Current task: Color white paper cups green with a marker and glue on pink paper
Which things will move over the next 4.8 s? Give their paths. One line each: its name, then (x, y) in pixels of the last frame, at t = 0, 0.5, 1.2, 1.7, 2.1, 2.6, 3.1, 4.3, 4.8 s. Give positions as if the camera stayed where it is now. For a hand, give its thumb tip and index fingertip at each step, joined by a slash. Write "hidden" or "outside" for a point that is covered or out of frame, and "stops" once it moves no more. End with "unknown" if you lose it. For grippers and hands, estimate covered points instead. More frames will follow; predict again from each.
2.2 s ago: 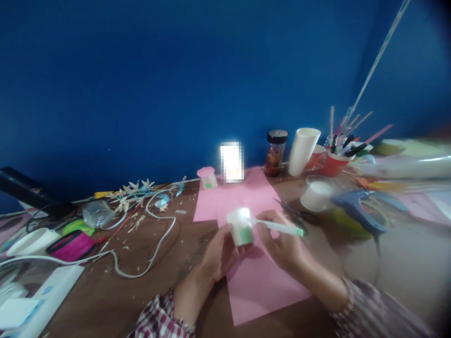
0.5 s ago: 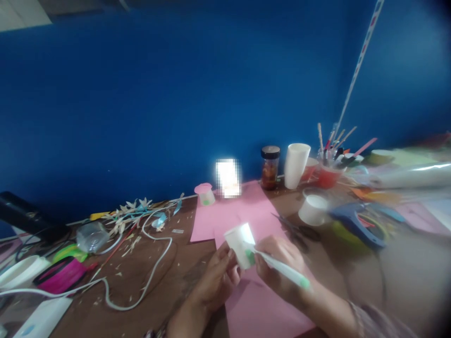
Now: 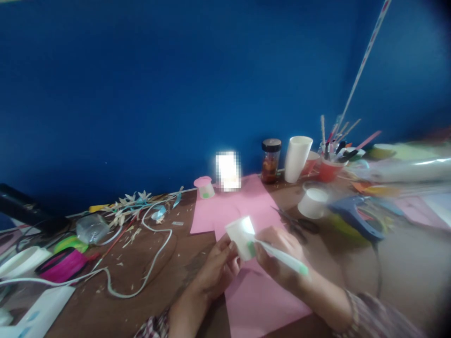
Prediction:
green marker with white barrel: (282, 257) (283, 255) (282, 254) (282, 255) (282, 255) (287, 268) (284, 261) (282, 246) (282, 245)

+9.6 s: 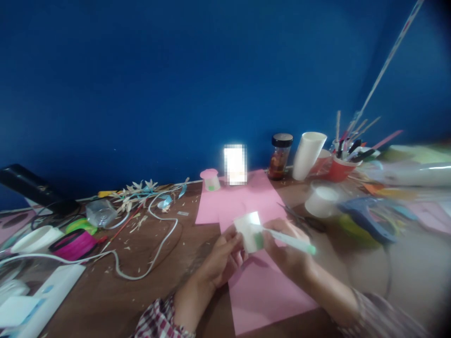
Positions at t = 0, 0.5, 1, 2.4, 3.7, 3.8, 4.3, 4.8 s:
white paper cup with green patch: (249, 232) (249, 232) (249, 231) (246, 228) (249, 231) (247, 231) (241, 226) (248, 232)
green marker with white barrel: (288, 240) (288, 240) (287, 240) (290, 238) (292, 233) (296, 227) (297, 227) (289, 234)
left hand: (244, 232)/(249, 225) (244, 232)/(248, 223) (244, 231)/(247, 224) (239, 227)/(244, 222) (241, 228)/(250, 223) (240, 227)/(248, 223) (233, 223)/(247, 221) (241, 227)/(247, 225)
right hand: (265, 229)/(265, 233) (265, 229)/(264, 232) (265, 231)/(265, 233) (269, 229)/(268, 233) (272, 224)/(268, 220) (276, 220)/(272, 219) (276, 220)/(273, 221) (267, 227)/(266, 229)

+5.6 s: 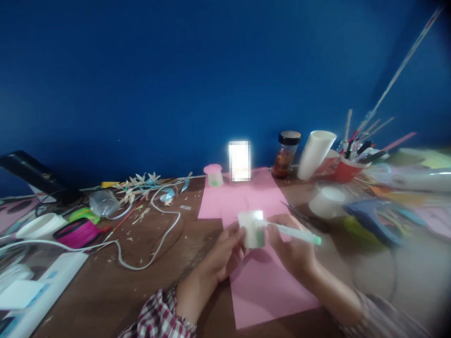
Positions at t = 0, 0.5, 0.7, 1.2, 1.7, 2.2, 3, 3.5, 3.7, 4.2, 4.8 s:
green marker with white barrel: (293, 233) (292, 232) (293, 233) (289, 243) (288, 245) (289, 245) (290, 242) (291, 240) (291, 239) (293, 244) (289, 249)
right hand: (270, 224)/(269, 226) (269, 224)/(268, 226) (270, 225)/(270, 229) (265, 230)/(264, 233) (266, 231)/(263, 234) (265, 231)/(263, 234) (267, 229)/(264, 233) (268, 228)/(265, 232) (268, 227)/(267, 230) (269, 230)/(267, 233) (265, 233)/(263, 237)

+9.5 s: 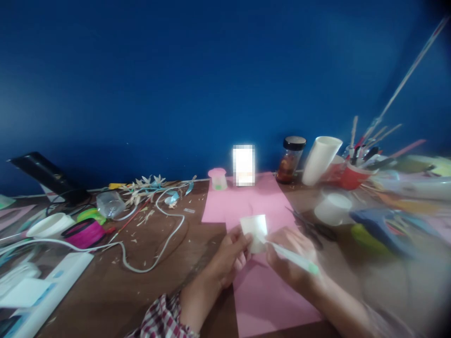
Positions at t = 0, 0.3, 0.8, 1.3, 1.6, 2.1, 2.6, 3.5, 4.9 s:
green marker with white barrel: (292, 256) (292, 256) (294, 253) (295, 247) (301, 235) (296, 246) stops
right hand: (269, 241)/(268, 248) (270, 241)/(268, 248) (271, 238)/(270, 246) (271, 237)/(271, 241) (279, 229)/(278, 230) (272, 235)/(270, 235) (271, 236)/(270, 237) stops

